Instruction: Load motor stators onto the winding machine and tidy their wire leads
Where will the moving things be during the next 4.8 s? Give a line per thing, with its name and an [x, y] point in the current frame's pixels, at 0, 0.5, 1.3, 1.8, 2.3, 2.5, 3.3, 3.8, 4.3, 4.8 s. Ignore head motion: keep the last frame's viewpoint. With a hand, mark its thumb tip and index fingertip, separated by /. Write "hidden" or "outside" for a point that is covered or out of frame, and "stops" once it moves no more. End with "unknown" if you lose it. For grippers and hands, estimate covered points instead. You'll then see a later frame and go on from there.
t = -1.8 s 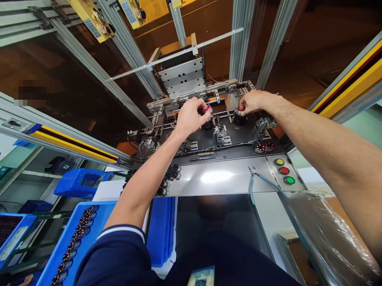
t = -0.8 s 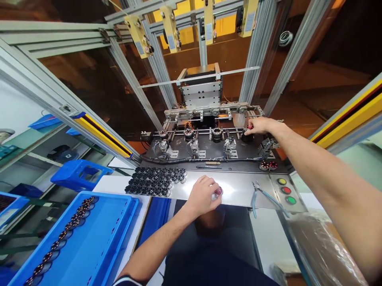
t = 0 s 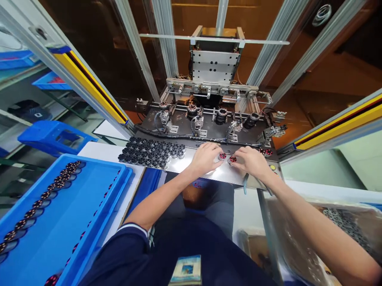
stator with copper windings: [192, 109] [192, 109] [194, 110] [194, 109] [206, 129] [230, 163] [232, 164] stops
stator with copper windings: [164, 106] [164, 106] [166, 104] [166, 105] [162, 96] [160, 90] [220, 164] stops
unwound black and silver stator: hidden hidden hidden hidden hidden hidden [181, 154] [176, 156] [199, 161] [229, 107]
unwound black and silver stator: hidden hidden hidden hidden hidden hidden hidden [181, 158] [195, 165] [258, 99]
left hand: [222, 159]/[220, 154] [164, 101]/[162, 95] [163, 111]/[164, 106] [165, 108]/[166, 106] unknown
right hand: [229, 160]/[234, 158] [195, 106]/[192, 102] [194, 114]/[196, 111] [192, 112]/[196, 109] [205, 126]/[208, 124] [230, 165]/[233, 166] [212, 175]/[215, 169] [178, 156]/[182, 151] [210, 172]/[214, 159] [254, 104]/[258, 94]

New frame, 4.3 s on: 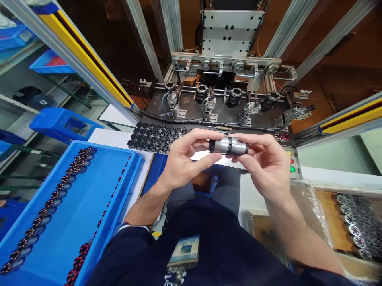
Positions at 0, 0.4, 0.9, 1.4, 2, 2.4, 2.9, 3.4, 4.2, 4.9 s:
unwound black and silver stator: [220, 145] [250, 83] [237, 90] [237, 91] stops
unwound black and silver stator: [238, 148] [291, 70] [276, 93] [272, 95] [267, 99] [270, 98] [273, 97] stops
unwound black and silver stator: hidden hidden hidden hidden hidden hidden [184, 133] [186, 132] [163, 74] [170, 86]
unwound black and silver stator: hidden hidden hidden hidden hidden hidden [192, 134] [203, 132] [201, 82] [203, 88]
left hand: [223, 160]/[224, 139] [246, 93]/[258, 72] [235, 94]/[238, 86] [234, 90]/[239, 85] [238, 104]/[236, 97] [203, 100]/[202, 101] [188, 136]/[186, 135] [192, 139]/[190, 126] [163, 79]/[164, 69] [167, 87]/[172, 80]
right hand: [234, 157]/[238, 143] [283, 77]/[291, 63] [272, 92]/[280, 91] [274, 95]/[271, 92] [265, 108]/[268, 101] [259, 98]/[267, 89] [184, 134]/[188, 132] [197, 137]/[203, 126] [198, 85]/[199, 78] unknown

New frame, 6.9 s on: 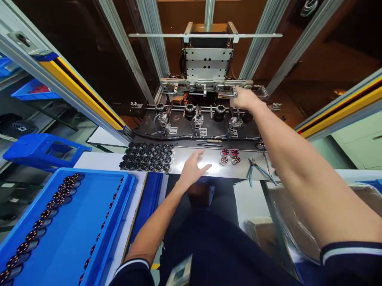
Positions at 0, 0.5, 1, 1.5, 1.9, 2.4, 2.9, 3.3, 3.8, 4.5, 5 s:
stator with copper windings: [224, 160] [224, 161] [213, 174] [207, 218] [213, 210] [215, 200] [215, 205] [211, 211] [208, 214] [210, 218] [213, 223]
left hand: [212, 163]/[208, 153] [226, 164]/[220, 152] [216, 178]/[204, 162] [208, 222]/[207, 208] [208, 215]/[210, 215] [216, 212]/[212, 200] [211, 215]/[202, 202] [219, 217]/[213, 205] [214, 216]/[212, 209] [219, 227]/[214, 214] [217, 230]/[215, 218]
right hand: [223, 106]/[228, 101] [282, 159]/[280, 151] [278, 175]/[277, 169] unknown

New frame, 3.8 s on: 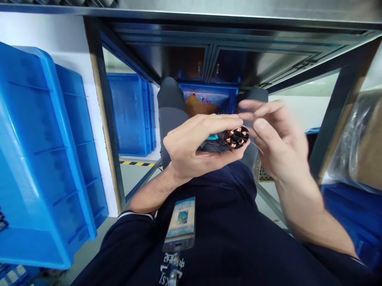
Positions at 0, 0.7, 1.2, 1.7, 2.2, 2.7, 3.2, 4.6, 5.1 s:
stator with copper windings: [236, 137] [236, 144] [241, 153] [236, 150] [242, 154] [217, 141] [220, 133] [211, 65] [214, 66]
left hand: [247, 140]/[254, 124] [255, 159]/[252, 135] [245, 164]/[253, 144] [245, 148]/[237, 136] [254, 176]/[256, 150] [227, 139]/[229, 135] [223, 131]/[223, 130] [215, 71]/[217, 66] [216, 73]/[219, 69]
right hand: [248, 123]/[251, 123] [250, 151]/[265, 123] [249, 144]/[247, 131] [248, 137]/[238, 127] [268, 138]/[269, 155] outside outside unknown

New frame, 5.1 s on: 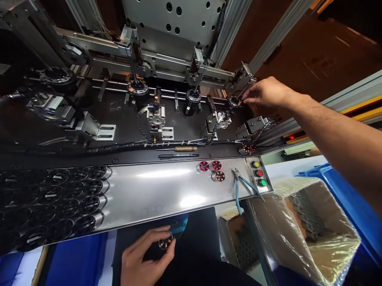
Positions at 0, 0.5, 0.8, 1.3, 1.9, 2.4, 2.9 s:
stator with copper windings: [165, 241] [168, 249] [168, 246] [164, 261] [160, 265] [148, 264] [147, 264]
left hand: [168, 237]/[169, 238] [170, 244]/[171, 246] [173, 241]/[173, 244] [168, 255]/[167, 257] [165, 257]/[164, 262] [153, 258]/[152, 260] [152, 258]/[152, 260]
right hand: [243, 103]/[244, 101] [237, 104]/[239, 100] [237, 106]/[239, 101] [239, 104]/[241, 104] [204, 90]/[212, 94] [203, 101]/[208, 101] [202, 103]/[202, 95]

